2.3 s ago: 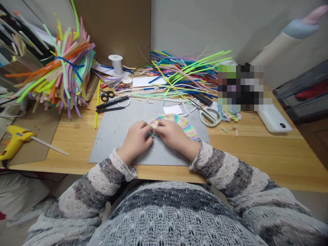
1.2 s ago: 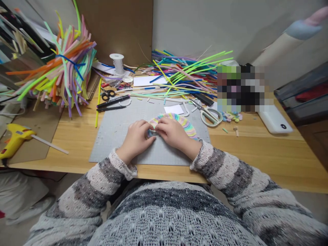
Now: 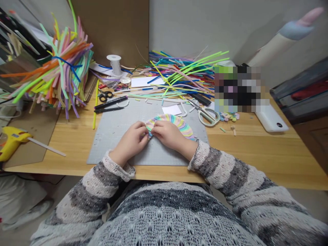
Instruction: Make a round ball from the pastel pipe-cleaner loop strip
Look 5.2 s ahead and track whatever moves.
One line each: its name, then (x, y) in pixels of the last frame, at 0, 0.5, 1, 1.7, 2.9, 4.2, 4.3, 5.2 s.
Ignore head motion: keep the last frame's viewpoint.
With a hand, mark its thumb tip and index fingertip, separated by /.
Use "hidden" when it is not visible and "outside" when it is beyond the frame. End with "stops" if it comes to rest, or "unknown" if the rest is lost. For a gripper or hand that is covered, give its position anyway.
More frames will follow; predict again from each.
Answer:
left hand: (148, 135)/(149, 138) (149, 134)/(151, 136) (151, 136)/(149, 137) (146, 141)/(147, 138) (147, 136)/(146, 138) (148, 136)/(147, 138) (149, 135)/(148, 137) (145, 142)/(143, 145)

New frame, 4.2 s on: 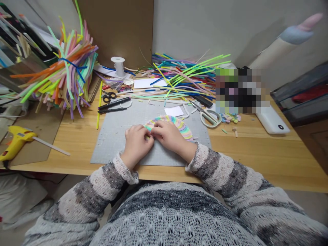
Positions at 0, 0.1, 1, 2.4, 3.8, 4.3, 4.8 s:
left hand: (151, 136)/(149, 138) (151, 135)/(151, 138) (148, 142)/(146, 145) (148, 142)/(148, 139) (148, 141)/(147, 139) (146, 141)/(147, 142) (146, 141)/(148, 142)
right hand: (154, 133)/(151, 136) (154, 132)/(151, 135) (155, 132)/(154, 135) (150, 139)/(149, 137) (151, 136)/(151, 139) stops

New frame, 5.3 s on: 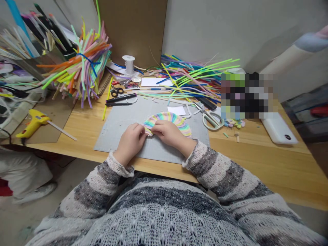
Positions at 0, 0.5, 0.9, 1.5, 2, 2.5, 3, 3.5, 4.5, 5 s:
pastel pipe-cleaner loop strip: (168, 120) (167, 120) (167, 120) (163, 120) (163, 123) (160, 118) (160, 110) (163, 109) (153, 114) (159, 118)
left hand: (146, 133)/(145, 136) (149, 137)/(149, 140) (148, 139)/(146, 143) (145, 145)/(144, 149) (152, 138)/(145, 142) (146, 130)/(144, 133) (153, 124)/(152, 130) (162, 130)/(163, 136) (141, 89)/(150, 102) (153, 105)/(152, 112)
right hand: (153, 132)/(152, 135) (151, 135)/(149, 136) (152, 134)/(150, 136) (151, 135)/(150, 136) (182, 145)/(188, 151) (179, 137)/(175, 137) (168, 128)/(168, 132) (161, 125)/(162, 136) (163, 126)/(165, 133) (169, 123)/(175, 128)

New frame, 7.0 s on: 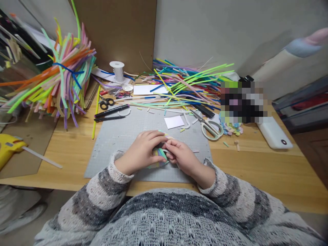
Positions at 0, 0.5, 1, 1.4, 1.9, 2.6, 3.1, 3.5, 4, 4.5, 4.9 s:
pastel pipe-cleaner loop strip: (158, 152) (158, 154) (159, 156) (159, 150) (159, 151) (158, 153) (156, 149) (161, 155) (162, 139) (161, 139) (158, 141)
left hand: (167, 161)/(170, 140) (169, 161)/(169, 143) (169, 155)/(166, 149) (169, 155)/(165, 146) (166, 153)/(164, 149) (163, 151)/(163, 151) (162, 146)/(160, 146) (163, 146)/(165, 150) (162, 145)/(164, 145) (162, 142)/(164, 144) (153, 134)/(153, 137)
right hand: (164, 143)/(163, 149) (163, 147)/(166, 154) (165, 151)/(169, 159) (164, 145)/(167, 151) (165, 148)/(171, 155) (164, 149)/(168, 154) (177, 145)/(184, 151) (181, 142)/(187, 148) (172, 151)/(172, 159) (176, 154)/(176, 161) (190, 133)/(186, 132)

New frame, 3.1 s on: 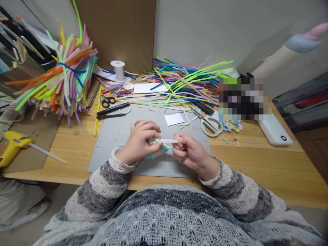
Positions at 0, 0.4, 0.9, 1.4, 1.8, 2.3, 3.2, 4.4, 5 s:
pastel pipe-cleaner loop strip: (156, 145) (160, 150) (162, 135) (161, 134) (158, 137) (160, 140) (161, 141) (165, 154) (164, 154)
left hand: (161, 142)/(159, 142) (163, 142)/(164, 146) (161, 141)/(164, 141) (161, 138)/(163, 140) (153, 130)/(152, 132) (164, 136)/(153, 135) (162, 135)/(157, 137) (169, 144)/(164, 145) (169, 145)/(166, 147)
right hand: (176, 140)/(183, 146) (180, 137)/(186, 144) (170, 146)/(171, 154) (174, 148)/(174, 155) (188, 129)/(185, 128) (162, 139)/(162, 134) (164, 140)/(160, 129) (164, 141)/(165, 140) (167, 136)/(169, 136)

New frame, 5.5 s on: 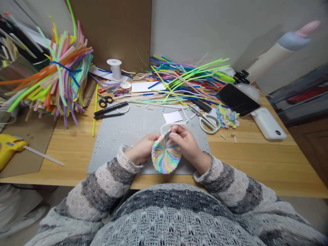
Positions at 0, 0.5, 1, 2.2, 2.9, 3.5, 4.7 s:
pastel pipe-cleaner loop strip: (166, 153) (167, 157) (165, 155) (164, 132) (172, 145) (160, 125) (165, 133)
left hand: (171, 144)/(169, 146) (171, 147)/(169, 149) (167, 144)/(159, 146) (154, 136)/(160, 137) (165, 155)/(169, 153) (162, 120)/(155, 114) (166, 130)/(159, 126)
right hand: (168, 135)/(173, 137) (168, 137)/(166, 135) (169, 141)/(165, 142) (175, 130)/(162, 131) (173, 131)/(165, 123) (175, 126)/(167, 123) (166, 133)/(163, 127)

